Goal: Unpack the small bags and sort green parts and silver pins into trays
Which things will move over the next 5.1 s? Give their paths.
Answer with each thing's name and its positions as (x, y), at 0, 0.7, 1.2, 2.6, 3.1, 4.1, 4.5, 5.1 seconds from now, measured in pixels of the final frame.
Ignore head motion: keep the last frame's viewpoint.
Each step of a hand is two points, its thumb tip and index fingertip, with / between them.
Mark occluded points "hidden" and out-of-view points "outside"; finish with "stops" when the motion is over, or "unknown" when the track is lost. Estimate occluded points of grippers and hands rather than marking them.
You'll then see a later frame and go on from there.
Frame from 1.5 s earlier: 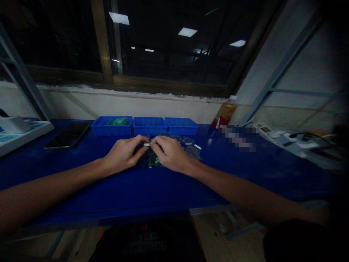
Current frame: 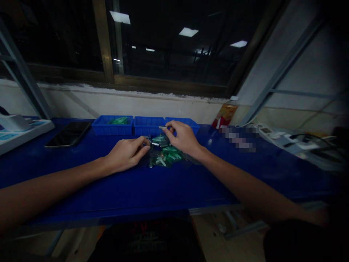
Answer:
left hand: (148, 147)/(148, 146) (149, 152)/(149, 151) (153, 156)/(153, 151) (147, 153)/(150, 145) (149, 142)/(144, 144) (150, 148)/(149, 147) (149, 145)/(153, 142) (145, 141)/(140, 140)
right hand: (164, 130)/(165, 129) (168, 126)/(168, 124) (169, 126)/(170, 126) (167, 129)/(170, 127) (152, 145)/(150, 143) (156, 147)/(153, 148) (157, 147)/(151, 150) (152, 135)/(152, 143)

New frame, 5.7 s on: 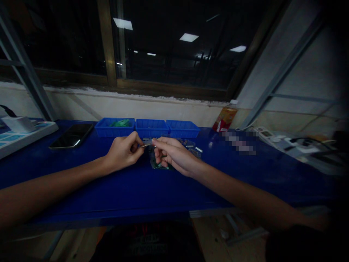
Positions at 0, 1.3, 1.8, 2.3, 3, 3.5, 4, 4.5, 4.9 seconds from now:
left hand: (142, 147)/(140, 146) (149, 140)/(149, 149) (150, 145)/(151, 142) (152, 152)/(155, 140) (144, 140)/(143, 140) (152, 148)/(152, 145) (147, 141)/(145, 144) (147, 151)/(153, 152) (144, 135)/(148, 146)
right hand: (152, 141)/(155, 147) (160, 146)/(153, 150) (152, 148)/(152, 146) (158, 140)/(155, 142) (152, 143)/(151, 154) (158, 140)/(154, 139) (161, 144)/(149, 145) (154, 141)/(153, 151) (159, 144)/(149, 141)

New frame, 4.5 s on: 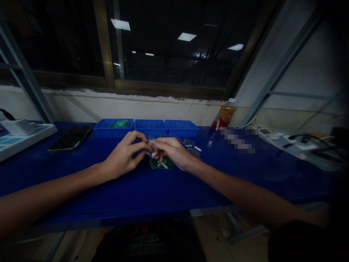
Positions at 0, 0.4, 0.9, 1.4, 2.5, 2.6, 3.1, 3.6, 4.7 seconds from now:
small clear plastic bag: (152, 147) (147, 143) (147, 142) (145, 143) (146, 142) (148, 142) (148, 144) (151, 143) (148, 146)
left hand: (146, 152)/(152, 152) (143, 136)/(147, 147) (144, 143)/(143, 141) (141, 133)/(147, 144) (144, 135)/(149, 149) (146, 138)/(149, 147) (143, 147)/(144, 144) (147, 152)/(149, 151) (145, 146)/(145, 149)
right hand: (152, 141)/(152, 151) (158, 144)/(147, 141) (152, 143)/(150, 145) (155, 144)/(147, 140) (157, 144)/(148, 143) (158, 146)/(147, 143) (155, 143)/(149, 146) (156, 141)/(152, 146) (152, 145)/(151, 150)

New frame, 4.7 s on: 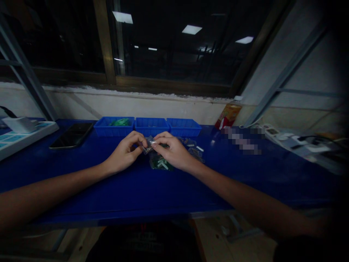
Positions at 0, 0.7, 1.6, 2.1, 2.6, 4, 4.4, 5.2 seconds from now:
left hand: (145, 145)/(146, 148) (143, 133)/(146, 147) (144, 137)/(149, 145) (145, 138)/(144, 141) (150, 147)/(150, 147) (147, 143)/(147, 144) (149, 150)/(153, 150) (150, 153)/(155, 152)
right hand: (153, 144)/(151, 149) (156, 142)/(149, 142) (155, 142)/(149, 141) (157, 147)/(145, 144) (153, 139)/(156, 151) (153, 141)/(153, 151) (153, 144)/(152, 150) (154, 143)/(153, 148)

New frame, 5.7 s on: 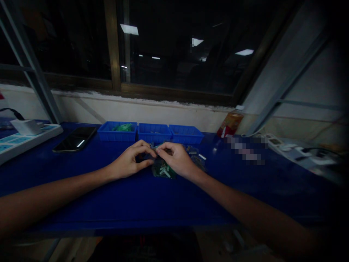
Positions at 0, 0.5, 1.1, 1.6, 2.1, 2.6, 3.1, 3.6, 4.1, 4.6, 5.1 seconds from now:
left hand: (153, 161)/(156, 158) (153, 161)/(156, 159) (153, 162)/(156, 159) (145, 141)/(150, 157) (149, 149)/(149, 148) (149, 153)/(153, 154) (150, 147)/(150, 154) (152, 156)/(150, 158) (147, 143)/(150, 153) (148, 149)/(152, 146) (150, 155)/(157, 150)
right hand: (156, 149)/(155, 154) (156, 150)/(155, 155) (156, 150)/(156, 155) (157, 152)/(153, 156) (155, 149)/(155, 157) (156, 150)/(155, 153) (161, 152)/(154, 154) (156, 148)/(156, 154) (156, 152)/(151, 154) (155, 150)/(152, 153) (160, 144)/(159, 148)

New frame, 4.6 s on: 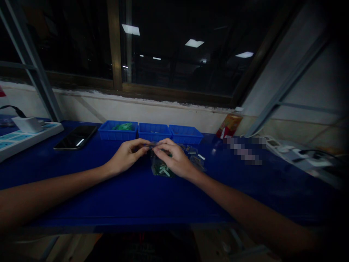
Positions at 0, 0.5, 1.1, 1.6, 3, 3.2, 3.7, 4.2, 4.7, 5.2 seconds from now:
small clear plastic bag: hidden hidden hidden hidden (150, 147) (152, 149) (153, 149) (152, 155) (155, 154) (153, 148)
left hand: (148, 149)/(152, 146) (150, 154)/(156, 149) (154, 168)/(160, 164) (154, 167)/(158, 164) (150, 148)/(148, 149) (149, 150)/(148, 150) (149, 148)/(150, 140) (153, 151)/(148, 156) (152, 157)/(151, 157) (148, 142)/(153, 155)
right hand: (155, 150)/(152, 153) (160, 143)/(159, 148) (189, 126)/(190, 126) (157, 167)/(152, 158) (155, 156)/(150, 153) (156, 147)/(156, 156) (159, 148)/(159, 150) (158, 157)/(152, 156) (154, 151)/(155, 159) (159, 151)/(155, 152)

